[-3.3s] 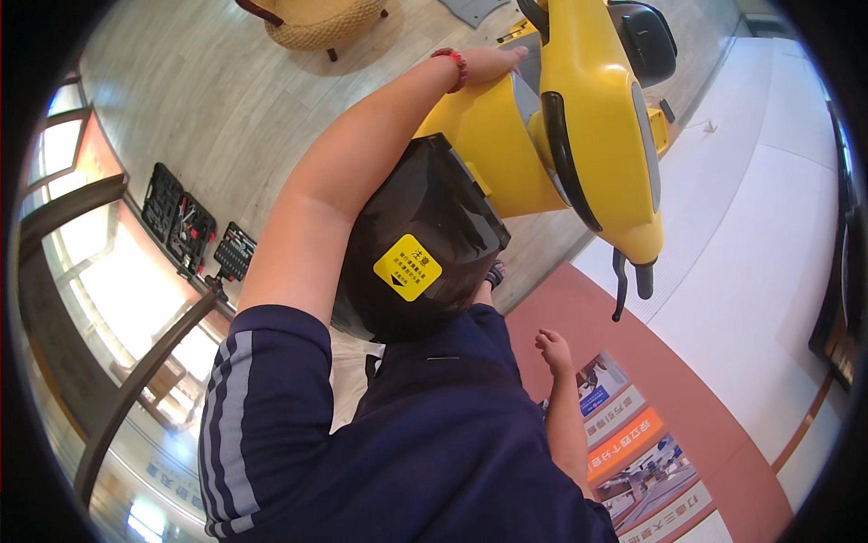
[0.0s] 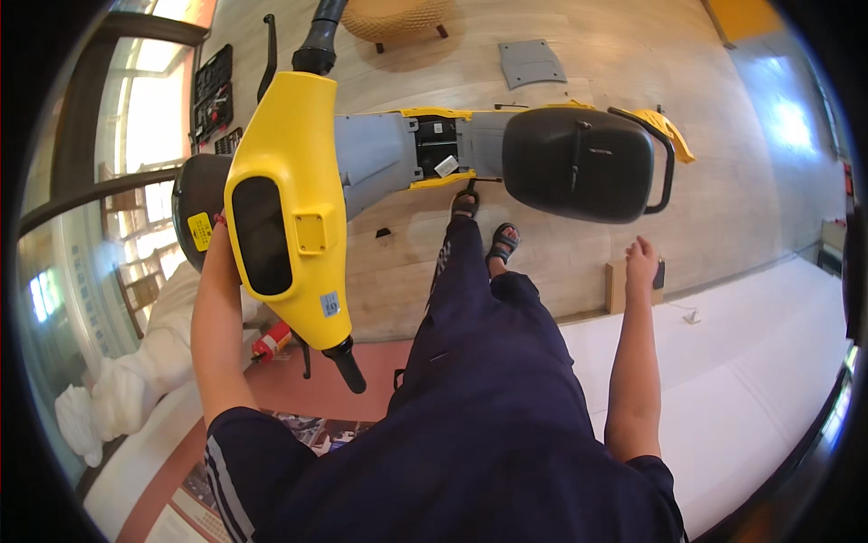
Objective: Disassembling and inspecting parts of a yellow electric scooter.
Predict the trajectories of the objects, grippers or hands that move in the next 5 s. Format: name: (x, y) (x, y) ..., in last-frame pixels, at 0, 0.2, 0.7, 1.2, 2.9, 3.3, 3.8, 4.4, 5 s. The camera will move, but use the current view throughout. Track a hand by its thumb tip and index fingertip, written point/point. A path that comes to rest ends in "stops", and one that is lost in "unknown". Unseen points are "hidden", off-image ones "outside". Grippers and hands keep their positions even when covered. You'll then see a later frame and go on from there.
right hand: (629, 245)/(629, 238) (634, 207)/(637, 201) (626, 204)/(630, 210) (631, 213)/(641, 220) (623, 363)/(618, 362) (633, 353)/(627, 352) (728, 308)/(723, 304) (756, 229)/(754, 231) (772, 130)/(769, 132)

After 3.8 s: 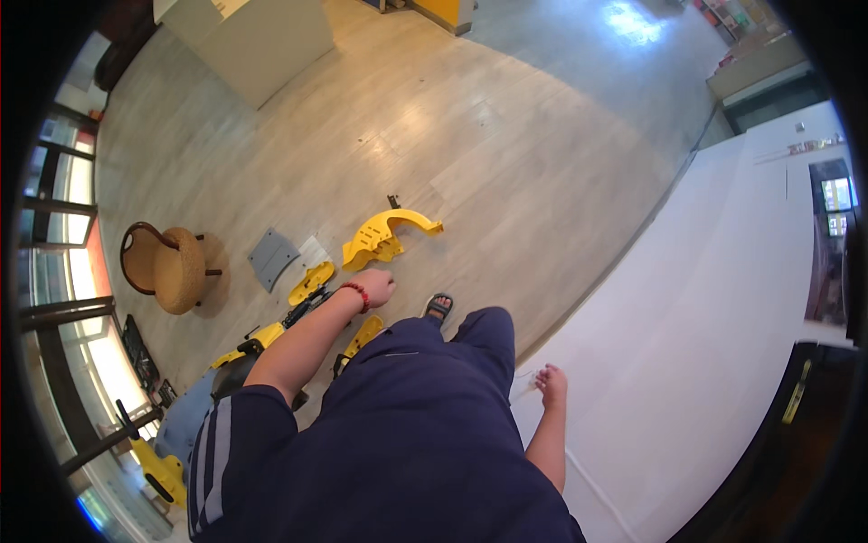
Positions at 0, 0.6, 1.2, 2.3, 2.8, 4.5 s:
left hand: (391, 285)/(386, 285) (394, 287)/(391, 295) (415, 248)/(416, 255) (342, 178)/(350, 177) (250, 280)/(255, 276) (217, 333)/(218, 331)
right hand: (545, 368)/(543, 363) (575, 223)/(573, 227) (514, 92)/(513, 97) (211, 123)/(214, 123) (184, 163)/(188, 160) (166, 363)/(168, 360)

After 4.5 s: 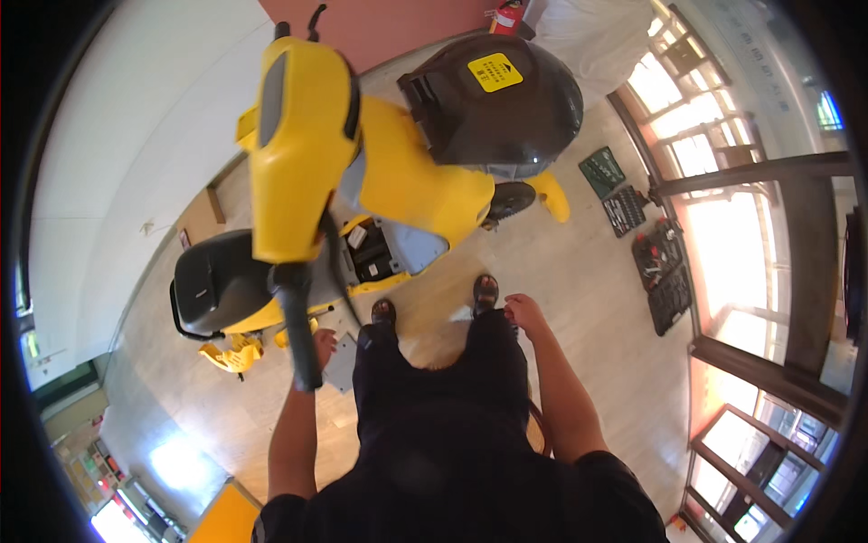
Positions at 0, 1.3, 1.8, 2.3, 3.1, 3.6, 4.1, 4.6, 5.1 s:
yellow front fairing panel: (427, 190) (427, 190) (464, 181) (462, 182) (440, 162) (431, 158) (428, 142) (432, 144) (441, 149)
left hand: (325, 330)/(332, 330) (387, 309)/(391, 306) (392, 194)/(377, 176) (402, 158)/(380, 142) (394, 157)/(385, 149) (377, 152)/(373, 149) (380, 145)/(372, 140) (393, 170)/(424, 145) (393, 174)/(408, 149)
right hand: (508, 294)/(505, 297) (480, 217)/(479, 206) (371, 114)/(383, 107) (358, 105)/(386, 99) (451, 159)/(450, 136) (415, 183)/(437, 149) (408, 178)/(434, 144) (410, 178)/(445, 138) (422, 183)/(456, 137)

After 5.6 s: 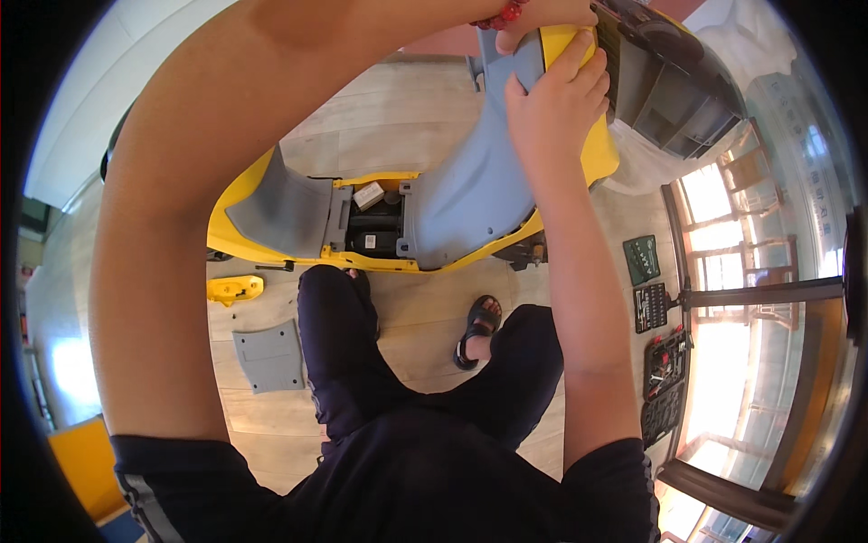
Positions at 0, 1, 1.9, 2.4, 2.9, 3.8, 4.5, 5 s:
yellow front fairing panel: (594, 147) (574, 128) (570, 184) (556, 190) (551, 213) (562, 199) (576, 186) (581, 181)
gray inner leg shield panel: (477, 179) (500, 194) (500, 194) (500, 194) (500, 194) (509, 207) (457, 212) (450, 211)
left hand: (513, 36)/(556, 15) (578, 62)/(584, 51) (555, 91)/(605, 95) unknown
right hand: (510, 77)/(587, 37) (536, 165)/(606, 112) (493, 213)/(566, 215) (491, 212)/(566, 212) (543, 218)/(566, 204) (535, 213)/(541, 198) (523, 214)/(556, 196) (509, 208)/(579, 202)

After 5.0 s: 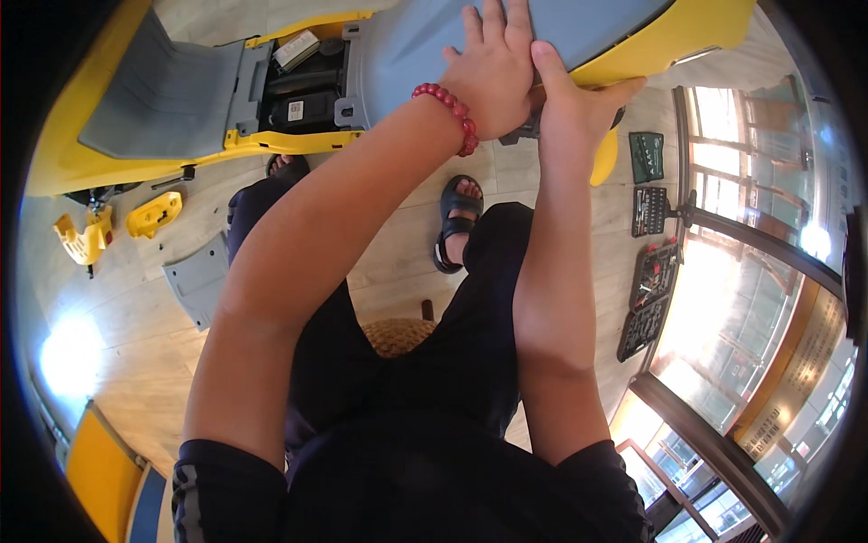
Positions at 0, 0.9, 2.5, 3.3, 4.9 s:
yellow front fairing panel: (665, 43) (676, 43) (528, 88) (500, 99) (461, 116)
gray inner leg shield panel: (427, 43) (430, 38) (436, 101) (421, 113) (434, 111)
left hand: (532, 83)/outside (529, 89)/(512, 2) (406, 143)/(399, 76) (373, 143)/(383, 75) (404, 142)/(386, 71)
right hand: (540, 50)/(641, 72) (625, 60)/(660, 79) (608, 61)/(645, 46) (557, 68)/(617, 57) (485, 81)/(531, 51)

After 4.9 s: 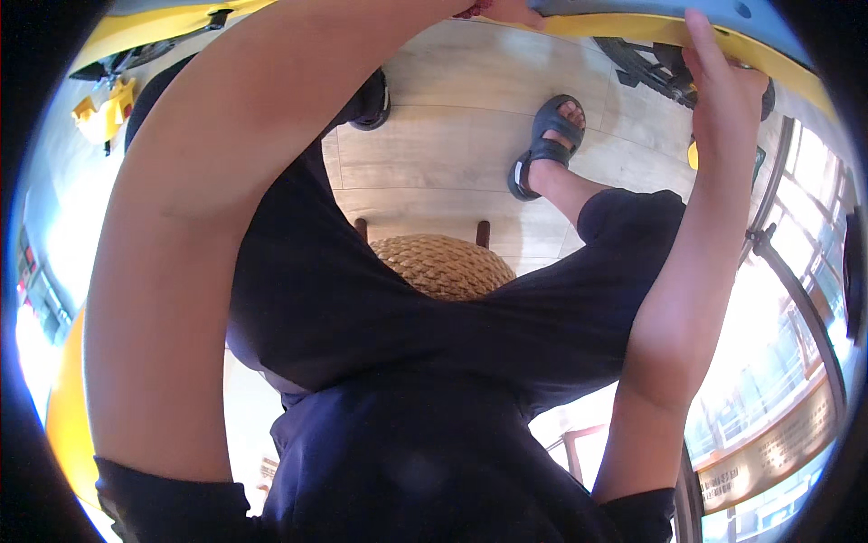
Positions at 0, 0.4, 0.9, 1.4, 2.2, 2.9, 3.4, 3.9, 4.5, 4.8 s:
yellow front fairing panel: (637, 27) (561, 34) (548, 28) (528, 27) (526, 22) (577, 20) (574, 26) (579, 26) stops
gray inner leg shield panel: (597, 5) hidden hidden hidden hidden outside outside (500, 0) stops
left hand: (539, 27)/outside (538, 16)/outside (521, 12)/outside outside outside outside outside outside stops
right hand: (696, 6)/(737, 11) (605, 8)/(672, 6) (568, 18)/(655, 13) (559, 23)/(653, 25) (556, 17)/(641, 16) (552, 17)/(644, 21) (543, 16)/(637, 22) (543, 10)/(636, 17) (547, 12)/(624, 7) (547, 18)/(623, 12)

